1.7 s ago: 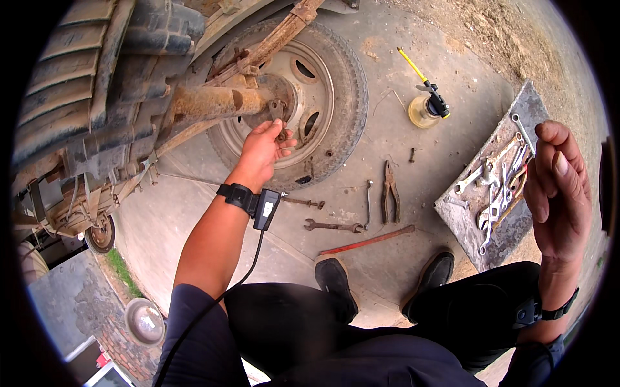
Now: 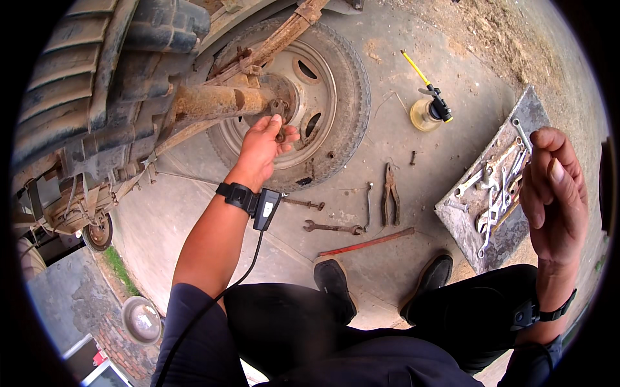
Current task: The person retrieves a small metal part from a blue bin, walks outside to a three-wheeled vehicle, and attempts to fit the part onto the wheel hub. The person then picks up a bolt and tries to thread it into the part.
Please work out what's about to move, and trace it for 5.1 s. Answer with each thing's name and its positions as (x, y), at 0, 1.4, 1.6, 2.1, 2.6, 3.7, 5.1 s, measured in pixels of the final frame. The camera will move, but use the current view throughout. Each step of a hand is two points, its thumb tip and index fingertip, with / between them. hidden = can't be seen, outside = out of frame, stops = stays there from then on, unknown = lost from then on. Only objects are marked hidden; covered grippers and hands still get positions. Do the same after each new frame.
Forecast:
short rusty brake lever arm: (281, 134) (290, 132) (289, 132) (290, 131) (291, 131) (296, 125) (279, 114)
left hand: (278, 116)/(285, 123) (284, 116)/(291, 124) (282, 115)/(291, 124) (284, 114)/(295, 123) (285, 114)/(294, 125) (290, 109)/(299, 125) (287, 114)/(287, 133)
right hand: (554, 154)/(529, 129) (547, 157)/(522, 131) (548, 157)/(524, 131) (543, 155)/(517, 132) (539, 151)/(514, 129) (546, 161)/(519, 138) (562, 187)/(536, 163)

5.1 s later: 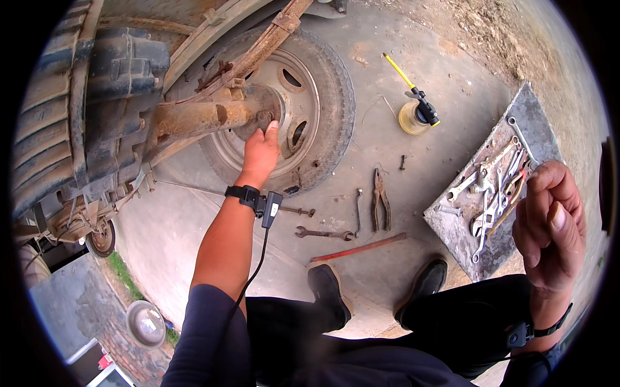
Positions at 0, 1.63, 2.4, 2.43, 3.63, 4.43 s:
left hand: (274, 122)/(275, 141) (281, 136)/(256, 137) (279, 145)/(244, 127) (278, 145)/(243, 127) (279, 136)/(263, 137) (283, 129)/(273, 141)
right hand: (557, 206)/(529, 175) (542, 190)/(505, 165) (515, 172)/(473, 151) (520, 175)/(477, 154) (522, 202)/(485, 176) (523, 205)/(481, 174)

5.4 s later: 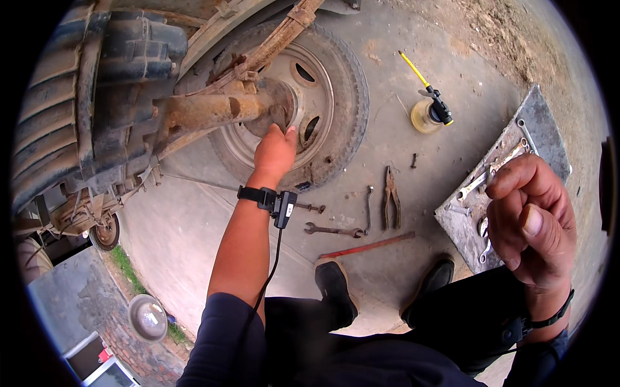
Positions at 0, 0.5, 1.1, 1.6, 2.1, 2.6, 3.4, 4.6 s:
left hand: (293, 127)/(282, 138) (293, 125)/(283, 136) (293, 122)/(288, 134) (293, 126)/(281, 137) (295, 122)/(288, 136) (290, 118)/(295, 130) (282, 119)/(289, 127) (277, 121)/(283, 119)

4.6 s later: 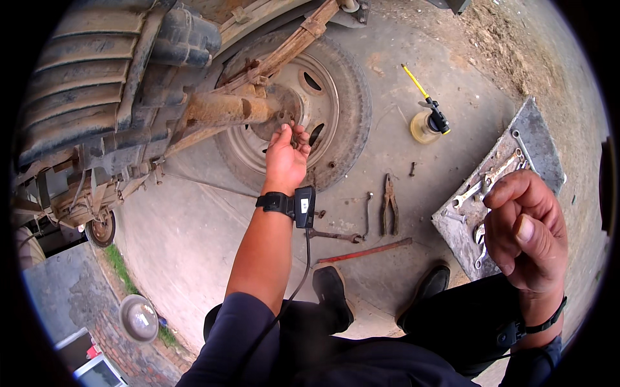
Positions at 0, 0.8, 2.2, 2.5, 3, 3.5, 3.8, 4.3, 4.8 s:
short rusty brake lever arm: (290, 124) (294, 129) (310, 232) (311, 232) (313, 233) (312, 233) (312, 234) stops
small silver nut: hidden hidden (475, 218) (476, 222) (480, 226) stops
left hand: (285, 126)/(291, 124) (292, 124)/(297, 126) (300, 234)/(303, 230) (302, 233)/(305, 229) (304, 233)/(308, 229) unknown
right hand: (523, 220)/(489, 192) (531, 241)/(496, 207) (479, 223)/(458, 206) (477, 231)/(461, 210) (479, 239)/(466, 216) (479, 244)/(468, 220) stops

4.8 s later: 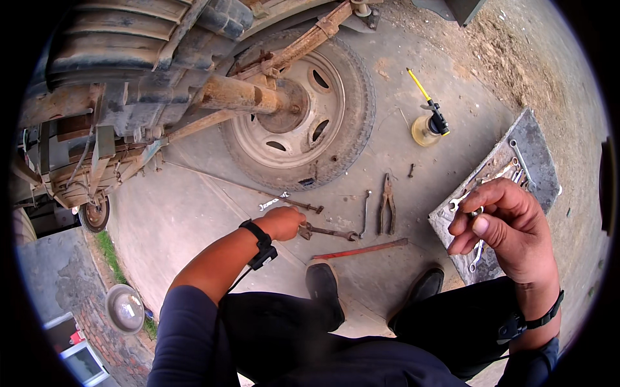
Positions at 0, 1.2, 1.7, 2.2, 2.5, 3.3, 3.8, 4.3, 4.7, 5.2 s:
small silver nut: (477, 211) (474, 212) (473, 212) (471, 215) (470, 219) (427, 209) (412, 207) (404, 192) (370, 196) (359, 215)
left hand: (294, 228)/(300, 225) (299, 220)/(301, 213) stops
right hand: (475, 223)/(465, 205) (476, 224)/(466, 205) (474, 225)/(464, 200) (472, 229)/(467, 202) (469, 233)/(467, 206) (436, 223)/(429, 202) (419, 217)/(411, 203) (408, 200)/(403, 186) (369, 200)/(370, 195) (357, 218)/(357, 214)

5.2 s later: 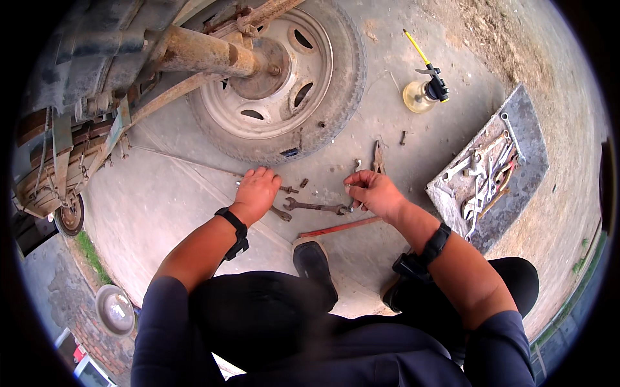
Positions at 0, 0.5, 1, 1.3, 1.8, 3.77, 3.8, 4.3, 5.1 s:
small silver nut: (348, 187) (323, 164) (293, 168) (271, 132) (287, 190) (268, 201) (269, 199) (268, 205) (262, 208)
long rusty threaded rod: (213, 167) (175, 182) (103, 299) (121, 297) (140, 269) (151, 269) (151, 268) (149, 270) (155, 284)
left hand: (270, 189)/(274, 182) (238, 185)/(239, 176) (198, 210)/(197, 202) (213, 204)/(212, 196) (228, 192)/(228, 181) (247, 206)/(246, 195) (248, 206)/(247, 195) (245, 207)/(244, 197) (242, 210)/(242, 201)
right hand: (347, 190)/(345, 186) (321, 171)/(316, 164) (299, 174)/(292, 164) (270, 140)/(269, 132) (284, 196)/(285, 185) (265, 203)/(280, 203) (268, 201)/(281, 202) (261, 213)/(280, 210) (257, 213)/(273, 216)

